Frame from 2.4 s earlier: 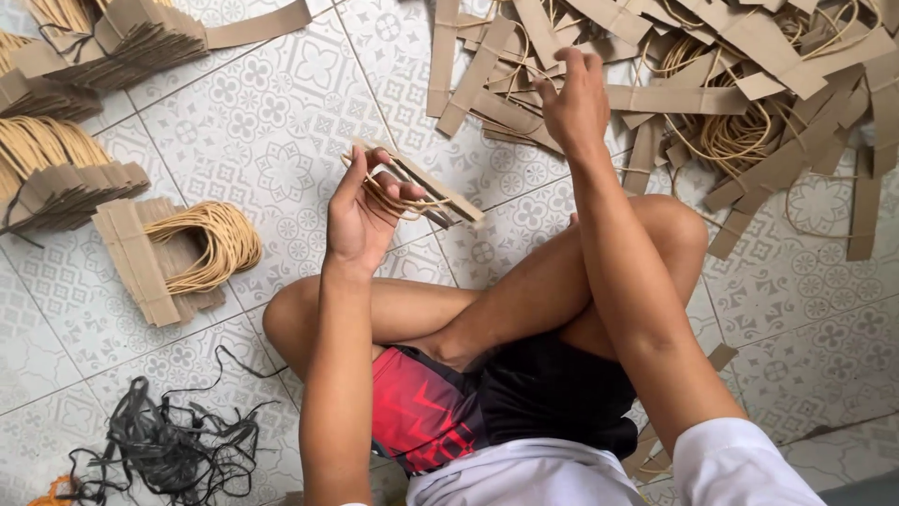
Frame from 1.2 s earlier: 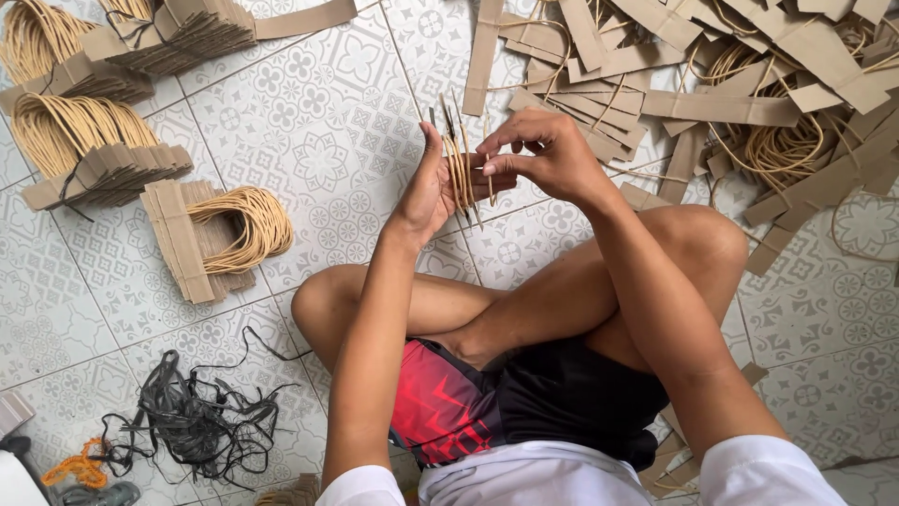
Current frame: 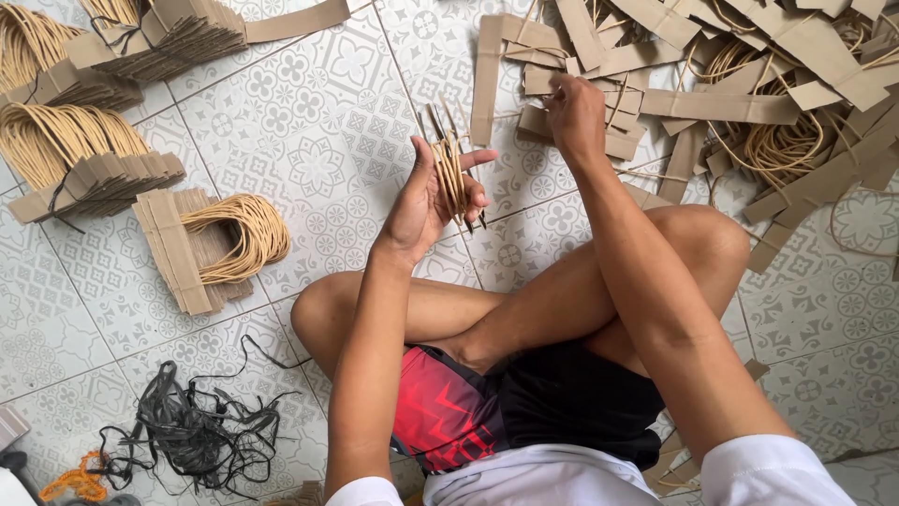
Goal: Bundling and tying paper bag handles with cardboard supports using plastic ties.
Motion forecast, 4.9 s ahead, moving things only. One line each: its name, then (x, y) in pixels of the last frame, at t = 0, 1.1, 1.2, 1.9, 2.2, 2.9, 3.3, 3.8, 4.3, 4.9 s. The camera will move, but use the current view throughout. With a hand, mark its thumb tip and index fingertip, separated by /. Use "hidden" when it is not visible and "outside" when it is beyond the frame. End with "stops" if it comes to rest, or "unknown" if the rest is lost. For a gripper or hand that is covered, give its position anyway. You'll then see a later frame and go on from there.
bundle of paper bag handles: (451, 171) (467, 184) (464, 202) (458, 252) (466, 253) (430, 238) (493, 226) (516, 232) (541, 258) (559, 287)
paper handle with cardboard strip: hidden hidden (558, 149) (558, 117) (551, 126) (521, 193) (521, 232) hidden hidden hidden
paper handle with cardboard strip: hidden hidden hidden hidden hidden hidden hidden hidden (781, 198) (779, 307)
left hand: (411, 139)/(494, 156) (455, 175)/(475, 186) (453, 183)/(472, 193) (447, 219)/(460, 217) (438, 214)/(453, 242) (414, 191)/(438, 211) (454, 174)/(488, 220) (473, 184)/(502, 220) (538, 223)/(559, 202) (556, 227)/(584, 223)
right hand: (551, 104)/(551, 83) (534, 189)/(535, 177) (564, 150)/(557, 141) (609, 87)/(607, 86) (584, 104)/(585, 91) (547, 154)/(536, 148) (508, 182)/(510, 179) (754, 131)/(808, 117) (834, 128)/(812, 130) (868, 230)/(842, 228)

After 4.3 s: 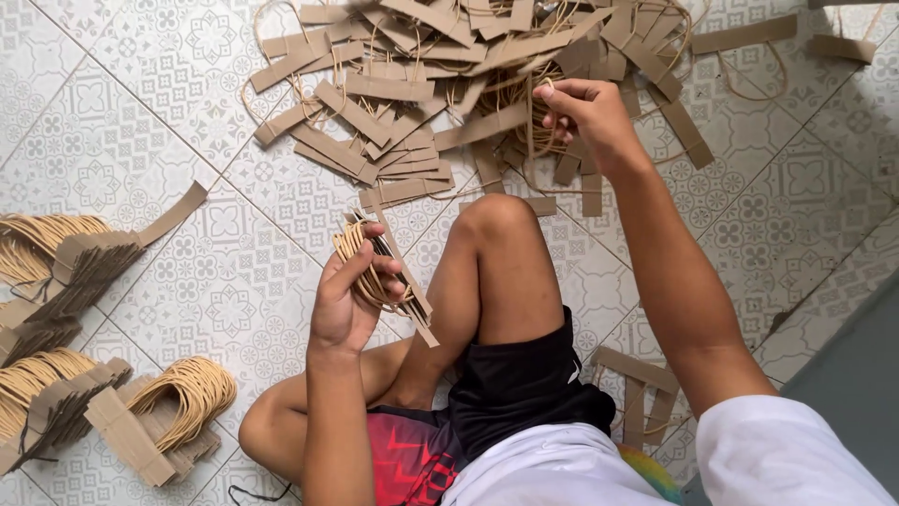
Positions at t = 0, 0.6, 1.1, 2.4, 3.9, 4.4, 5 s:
bundle of paper bag handles: (382, 273) (409, 288) (470, 282) (508, 292) (561, 136) (542, 125) (555, 107)
paper handle with cardboard strip: (551, 152) (610, 228) (533, 282) hidden hidden hidden hidden
paper handle with cardboard strip: hidden hidden hidden hidden (541, 215) (566, 198) (591, 134)
left hand: (362, 248)/(376, 227) (372, 245)/(405, 233) (463, 250)/(501, 233) (484, 266)/(506, 254) (559, 113)/(575, 110) (548, 110)/(564, 108) (599, 144)/(587, 139)
right hand: (544, 93)/(537, 100) (621, 145)/(611, 151) (562, 273)/(547, 263) (523, 186)/(525, 180) (539, 248)/(552, 240) (590, 207)/(590, 200) (584, 102)/(581, 108)

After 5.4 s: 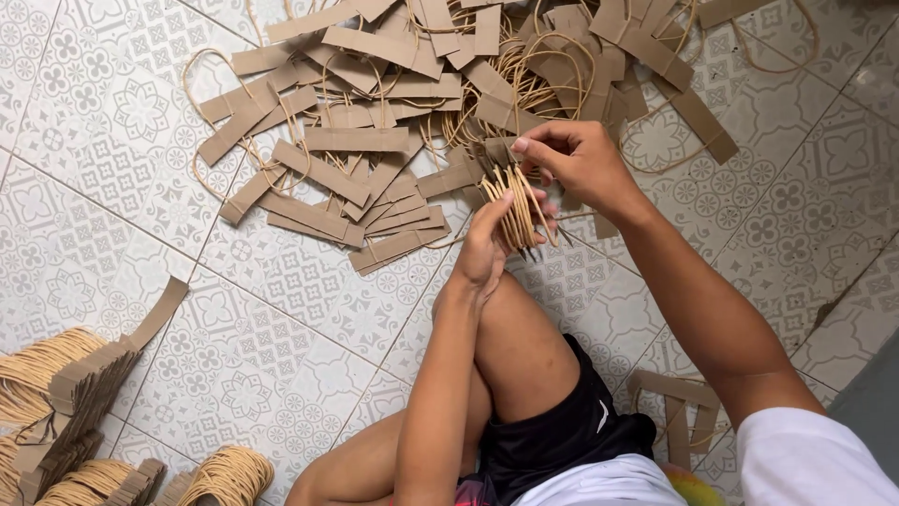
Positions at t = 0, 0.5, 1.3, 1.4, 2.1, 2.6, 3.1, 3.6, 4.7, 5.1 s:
bundle of paper bag handles: (514, 205) (492, 200) (338, 294) (310, 314) (278, 334) (281, 313) (290, 315) (273, 330) (281, 330) (263, 350)
paper handle with cardboard strip: hidden hidden (607, 68) (605, 68) (372, 233) (323, 309) (313, 319) (321, 306) (325, 317) (326, 309)
left hand: (508, 189)/(541, 193) (504, 185)/(517, 182) (335, 277)/(368, 262) (306, 298)/(335, 281) (279, 326)/(306, 303) (343, 321)/(326, 296) (337, 323)/(330, 305) (286, 330)/(294, 317) (320, 334)/(316, 326) (265, 335)/(285, 331)
right hand: (523, 148)/(518, 149) (550, 107)/(541, 93) (608, 67)/(599, 62) (616, 72)/(599, 67) (361, 220)/(355, 185) (310, 298)/(299, 277) (307, 306)/(307, 290) (331, 262)/(327, 250) (323, 330)/(304, 316) (318, 329)/(312, 299)

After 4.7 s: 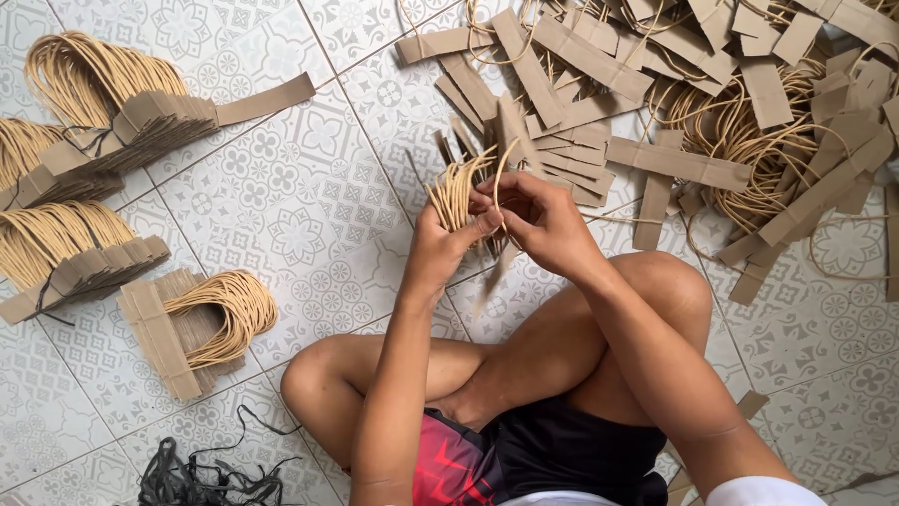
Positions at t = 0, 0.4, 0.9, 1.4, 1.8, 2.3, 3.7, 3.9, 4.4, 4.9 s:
bundle of paper bag handles: (457, 190) (415, 199) (472, 202) (475, 194) (480, 200) (460, 229) (528, 309) (563, 326) (538, 370) (550, 423)
paper handle with cardboard strip: (506, 204) (515, 196) (500, 186) hidden hidden hidden hidden hidden hidden hidden
small bunch of paper bag handles: hidden hidden hidden hidden hidden (693, 139) (771, 216) (659, 306) (570, 370) hidden
left hand: (505, 218)/(488, 207) (435, 184)/(443, 194) (485, 198)/(485, 192) (495, 207)/(495, 201) (478, 192)/(480, 194) (440, 221)/(452, 213) (549, 311)/(551, 276) (588, 342)/(600, 311) (560, 377)/(573, 370) (575, 452)/(581, 464)
right hand: (494, 215)/(483, 190) (493, 211)/(504, 177) (494, 209)/(495, 188) (472, 219)/(477, 194) (551, 169)/(553, 135) (674, 156)/(682, 138) (733, 264)/(738, 241) (635, 377)/(643, 358) (563, 460)/(577, 418) (544, 368)/(576, 336)

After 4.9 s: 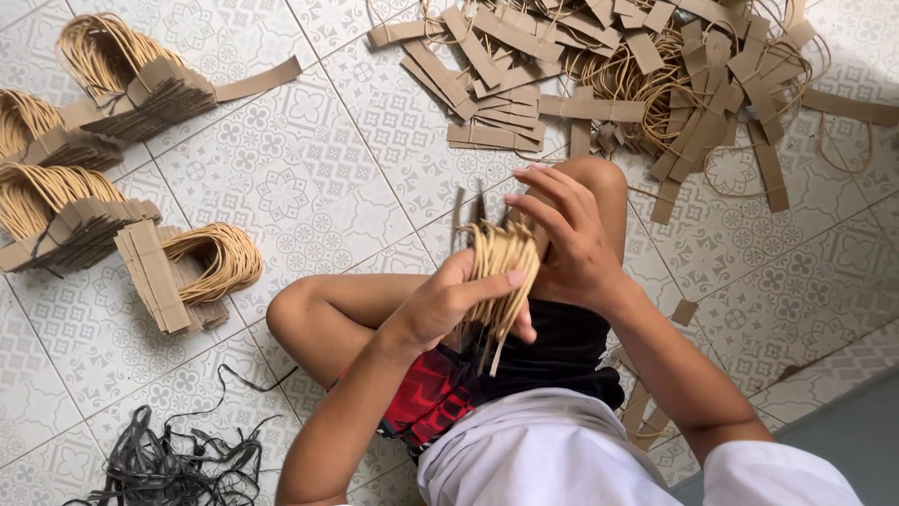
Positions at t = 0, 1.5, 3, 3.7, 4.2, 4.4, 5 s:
bundle of paper bag handles: (499, 274) (481, 306) (497, 305) (490, 210) (492, 231) (485, 229) (491, 234)
left hand: (517, 278)/(524, 297) (475, 312)/(450, 346) (496, 317)/(504, 351) (499, 231)/(509, 268) (482, 215)/(520, 251) (494, 213)/(521, 271) (518, 219)/(514, 279)
right hand: (493, 251)/(508, 193) (508, 303)/(537, 328) (520, 301)/(515, 325) (503, 237)/(555, 171) (486, 226)/(516, 137) (475, 232)/(517, 124) (466, 240)/(472, 170)

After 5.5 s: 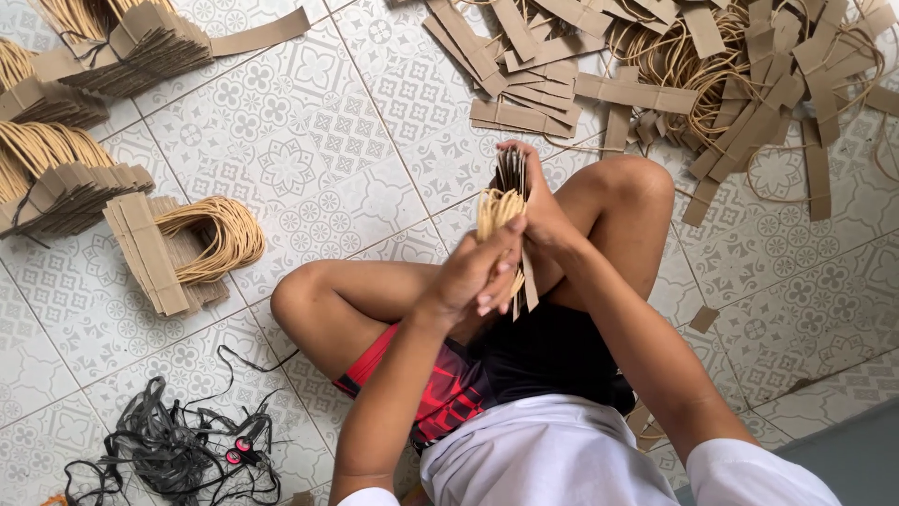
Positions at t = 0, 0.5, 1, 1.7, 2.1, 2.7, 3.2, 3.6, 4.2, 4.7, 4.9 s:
bundle of paper bag handles: (506, 225) (451, 189) (392, 162) (386, 160) (375, 161) (306, 240) stops
red and black scissors: (240, 453) (240, 453) (240, 453) (240, 453) (240, 453) (240, 453) (259, 451) (277, 430) (269, 444) (314, 427) (309, 423)
black plastic tie strip: hidden hidden hidden hidden hidden hidden hidden hidden (241, 484) (238, 505) outside
left hand: (514, 217)/(501, 275) (401, 197)/(394, 179) (356, 170)/(354, 137) (361, 185)/(352, 155) (367, 181)/(335, 154) (251, 392)/(246, 385) (277, 458)/(245, 466) (280, 454)/(275, 451) (258, 473)/(264, 465) outside outside
right hand: (487, 205)/(509, 141) (454, 166)/(456, 104) (378, 151)/(399, 78) (405, 166)/(394, 116) (388, 174)/(386, 114) (259, 293)/(249, 290) (241, 448)/(235, 446) (271, 461)/(260, 455) (256, 457)/(256, 445) (306, 439)/(324, 432) (295, 434)/(316, 431)

